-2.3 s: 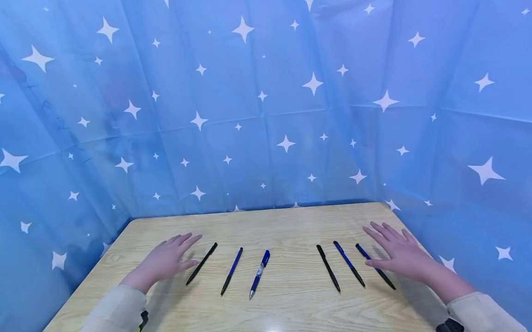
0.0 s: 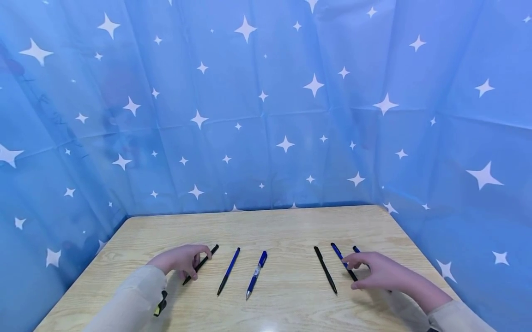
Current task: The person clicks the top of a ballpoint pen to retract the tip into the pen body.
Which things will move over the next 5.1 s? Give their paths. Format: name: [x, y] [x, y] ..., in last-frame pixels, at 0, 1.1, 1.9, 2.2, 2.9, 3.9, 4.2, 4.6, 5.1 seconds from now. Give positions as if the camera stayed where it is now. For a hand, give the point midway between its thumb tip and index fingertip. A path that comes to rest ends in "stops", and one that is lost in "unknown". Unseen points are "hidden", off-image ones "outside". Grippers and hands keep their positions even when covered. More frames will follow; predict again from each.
black ballpoint pen: [201, 264] [217, 255] [240, 247] [251, 246] [264, 246] [273, 247] stops
left hand: [209, 270] [225, 261] [247, 255] [256, 254] [271, 256] [282, 257] stops
right hand: [352, 272] [309, 257] [286, 237] [282, 233] [278, 226] [280, 224] [281, 223] [284, 223] [286, 224]

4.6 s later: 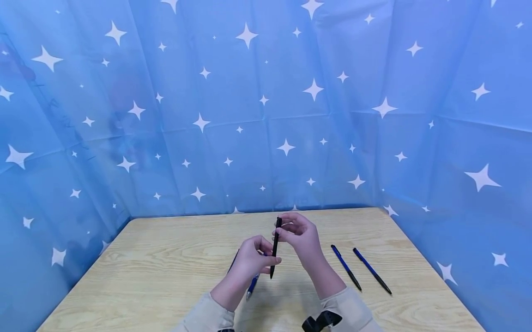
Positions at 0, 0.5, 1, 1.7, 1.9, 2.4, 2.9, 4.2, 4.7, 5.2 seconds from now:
black ballpoint pen: [275, 247] [276, 247] [275, 244] [248, 234] [240, 233] [224, 244] [213, 257] [202, 268] stops
left hand: [284, 256] [284, 257] [283, 257] [258, 237] [250, 237] [233, 247] [221, 263] [209, 264] [228, 267] [239, 275]
right hand: [284, 223] [285, 224] [283, 223] [293, 236] [296, 248] [304, 270] [309, 283] [314, 282] [303, 278] [294, 276]

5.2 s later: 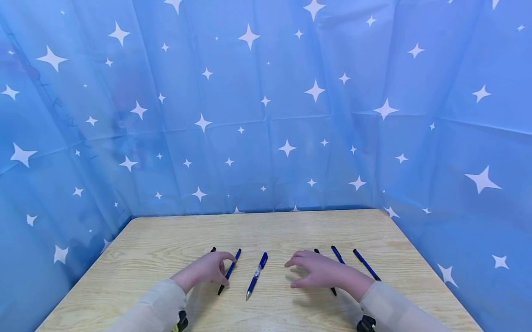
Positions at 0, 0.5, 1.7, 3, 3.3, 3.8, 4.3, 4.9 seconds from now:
slim blue and black pen: [229, 272] [229, 273] [245, 243] [280, 233] [282, 233] [282, 232] [283, 236] [285, 237]
left hand: [239, 274] [239, 279] [249, 249] [287, 243] [291, 243] stops
right hand: [294, 277] [290, 276] [286, 238] [289, 210] stops

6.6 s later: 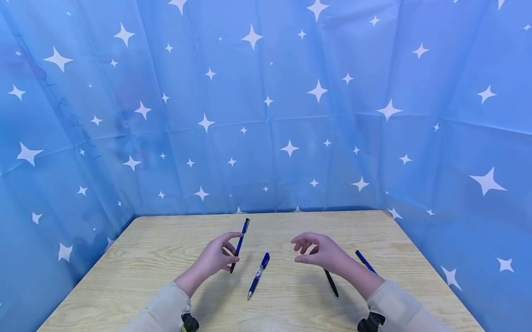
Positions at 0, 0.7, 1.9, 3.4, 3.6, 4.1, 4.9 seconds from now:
slim blue and black pen: [239, 245] [229, 262] [229, 269] [236, 265] stops
blue pen with white label: [258, 276] [258, 276] [258, 276] [258, 275] [259, 275] [257, 273] [266, 249]
left hand: [248, 248] [238, 266] [236, 270] [268, 286] [267, 286] [264, 282] [272, 258]
right hand: [299, 251] [303, 264] [305, 270] [299, 281] [299, 282] [298, 273] [296, 244]

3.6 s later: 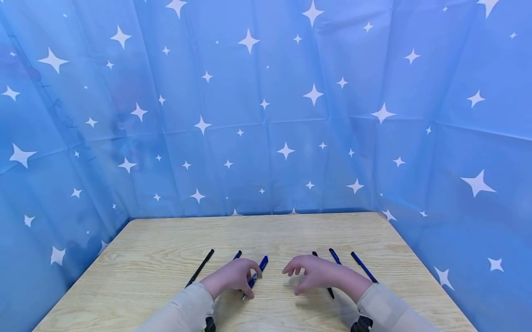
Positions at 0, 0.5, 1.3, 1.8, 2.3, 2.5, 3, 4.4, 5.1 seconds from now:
blue pen with white label: [255, 277] [253, 275] [262, 251] [266, 236] [275, 237] [280, 239] [281, 238] [286, 240] [279, 239]
left hand: [264, 288] [260, 284] [268, 259] [273, 246] [284, 249] [289, 251] [290, 250] [295, 252] [286, 244]
right hand: [295, 283] [294, 274] [292, 246] [291, 225] [287, 216] [287, 214] [288, 214] [291, 214] [304, 214]

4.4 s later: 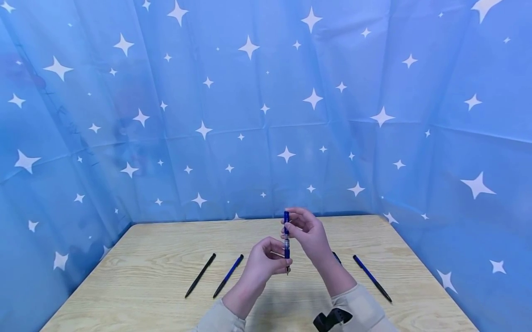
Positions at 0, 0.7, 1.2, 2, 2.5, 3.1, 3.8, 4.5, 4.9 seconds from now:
blue pen with white label: [287, 243] [281, 242] [270, 245] [256, 267] [253, 273] [249, 273] [248, 276] [253, 258] [253, 258]
left hand: [296, 255] [287, 247] [276, 246] [265, 273] [260, 282] [257, 288] [254, 286] [272, 282] [286, 284]
right hand: [292, 216] [304, 217] [313, 231] [314, 258] [318, 269] [326, 278] [330, 274] [330, 280] [328, 284]

